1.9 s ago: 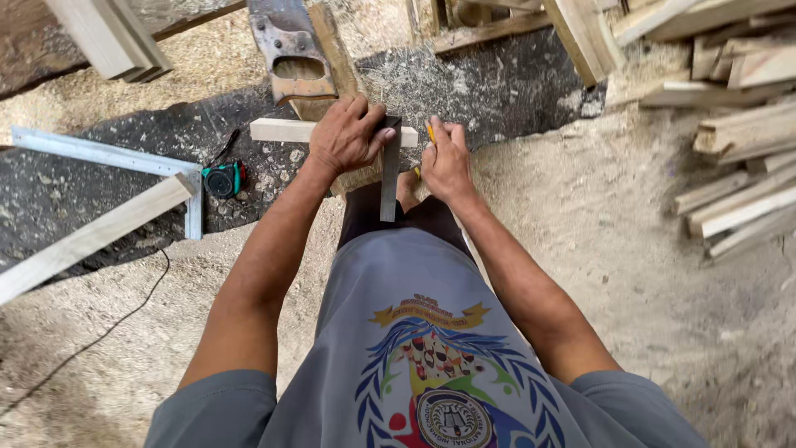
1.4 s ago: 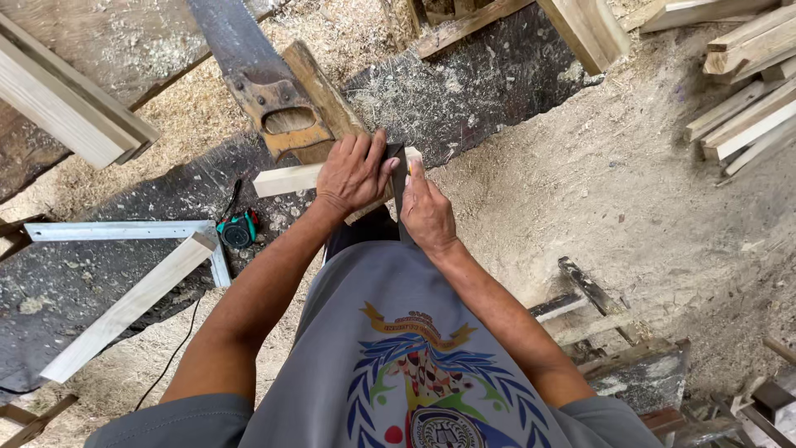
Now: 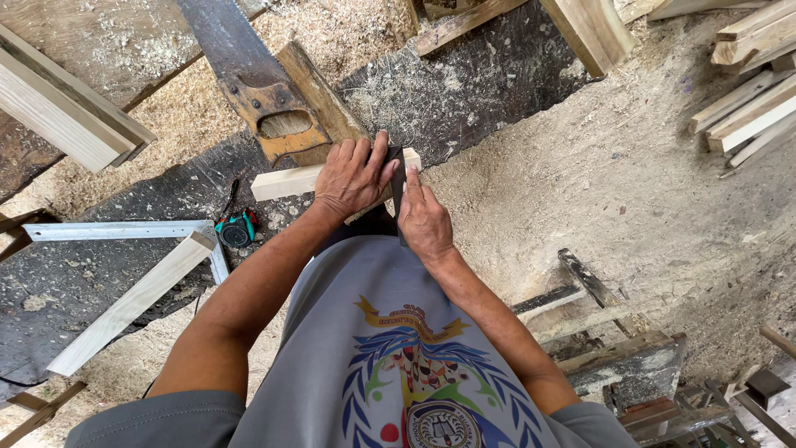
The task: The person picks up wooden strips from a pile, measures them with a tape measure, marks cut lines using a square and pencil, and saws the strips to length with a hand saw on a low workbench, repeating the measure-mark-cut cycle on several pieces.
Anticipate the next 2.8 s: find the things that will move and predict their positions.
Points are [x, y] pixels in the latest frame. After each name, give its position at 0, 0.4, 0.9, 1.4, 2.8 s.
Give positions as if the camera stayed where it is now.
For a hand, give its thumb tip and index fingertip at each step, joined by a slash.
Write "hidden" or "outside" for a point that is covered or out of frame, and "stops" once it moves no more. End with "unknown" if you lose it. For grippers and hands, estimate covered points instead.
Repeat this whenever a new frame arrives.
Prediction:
short pale wooden strip: [333, 174] [333, 174] [334, 171] [349, 159] [332, 171]
small dark try square: [398, 182] [397, 182] [399, 183] [277, 231] hidden
hand saw with wooden handle: [251, 70] [251, 70] [251, 70] [251, 70] [588, 225]
wide rough wooden board: [328, 118] [328, 118] [328, 118] [328, 118] [314, 128]
left hand: [395, 164]/[382, 130] [394, 164]/[382, 131] [395, 158]/[383, 128] [260, 215]/[238, 208] [393, 186]/[375, 150]
right hand: [404, 190]/[411, 165] [403, 189]/[410, 164] [410, 202]/[417, 183] [325, 214]/[327, 210] [636, 293]/[630, 252]

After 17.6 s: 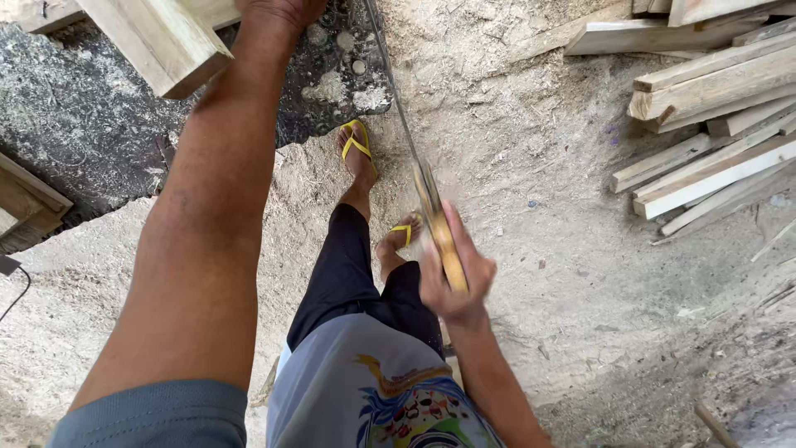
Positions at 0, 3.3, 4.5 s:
hand saw with wooden handle: [408, 134] [479, 136] [10, 235]
right hand: [428, 229]/[448, 187] [461, 251]/[486, 225] [129, 404]/[70, 421]

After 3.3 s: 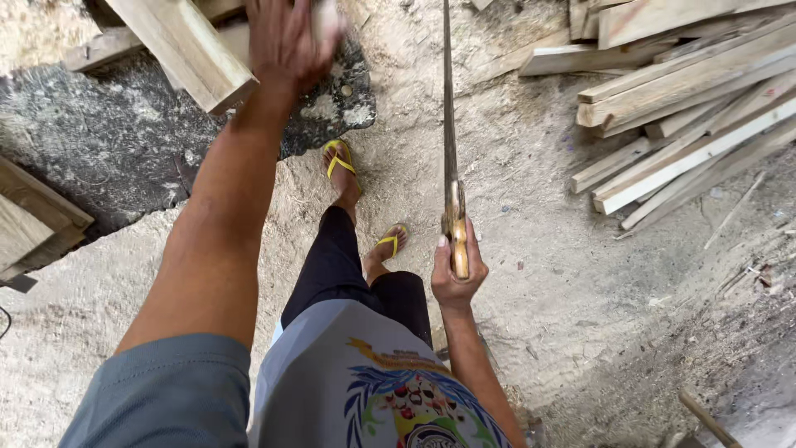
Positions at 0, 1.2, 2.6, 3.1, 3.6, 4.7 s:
short pale wooden strip: hidden [44, 409] hidden outside stops
yellow pencil: hidden outside outside outside [33, 198] [165, 194]
hand saw with wooden handle: [450, 143] [12, 309] outside stops
right hand: [443, 239]/[463, 216] [159, 389]/[115, 398] outside outside outside [117, 198]/[133, 175]

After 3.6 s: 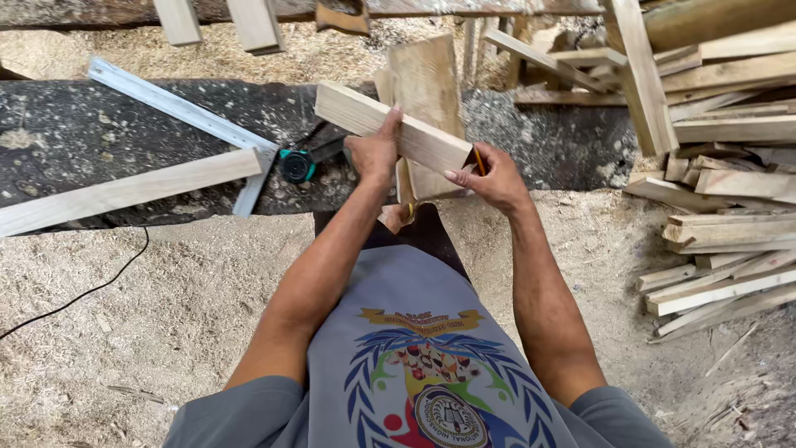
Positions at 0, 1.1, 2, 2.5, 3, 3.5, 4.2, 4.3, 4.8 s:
short pale wooden strip: [393, 127] [414, 138] [401, 144] [400, 144] [400, 144] [401, 144] [405, 142] [407, 142] [404, 125]
small dark try square: [330, 149] [354, 194] [470, 166] stops
yellow pencil: [479, 161] [507, 186] [505, 165] [499, 157] [483, 150] stops
left hand: [402, 105]/[353, 136] [351, 163]/[352, 142] [481, 146]/[478, 112] [478, 145]/[475, 115] [480, 147]/[476, 114] [480, 146]/[477, 114] [478, 134]/[480, 112] [474, 140]/[478, 117] [487, 132]/[486, 111]
right hand: [448, 168]/[457, 149] [501, 178]/[509, 168] [509, 165]/[512, 146] [499, 159]/[500, 148] [487, 152]/[488, 141] [481, 157]/[480, 149] [478, 169]/[484, 144] [484, 152]/[483, 136] [493, 123]/[484, 141]

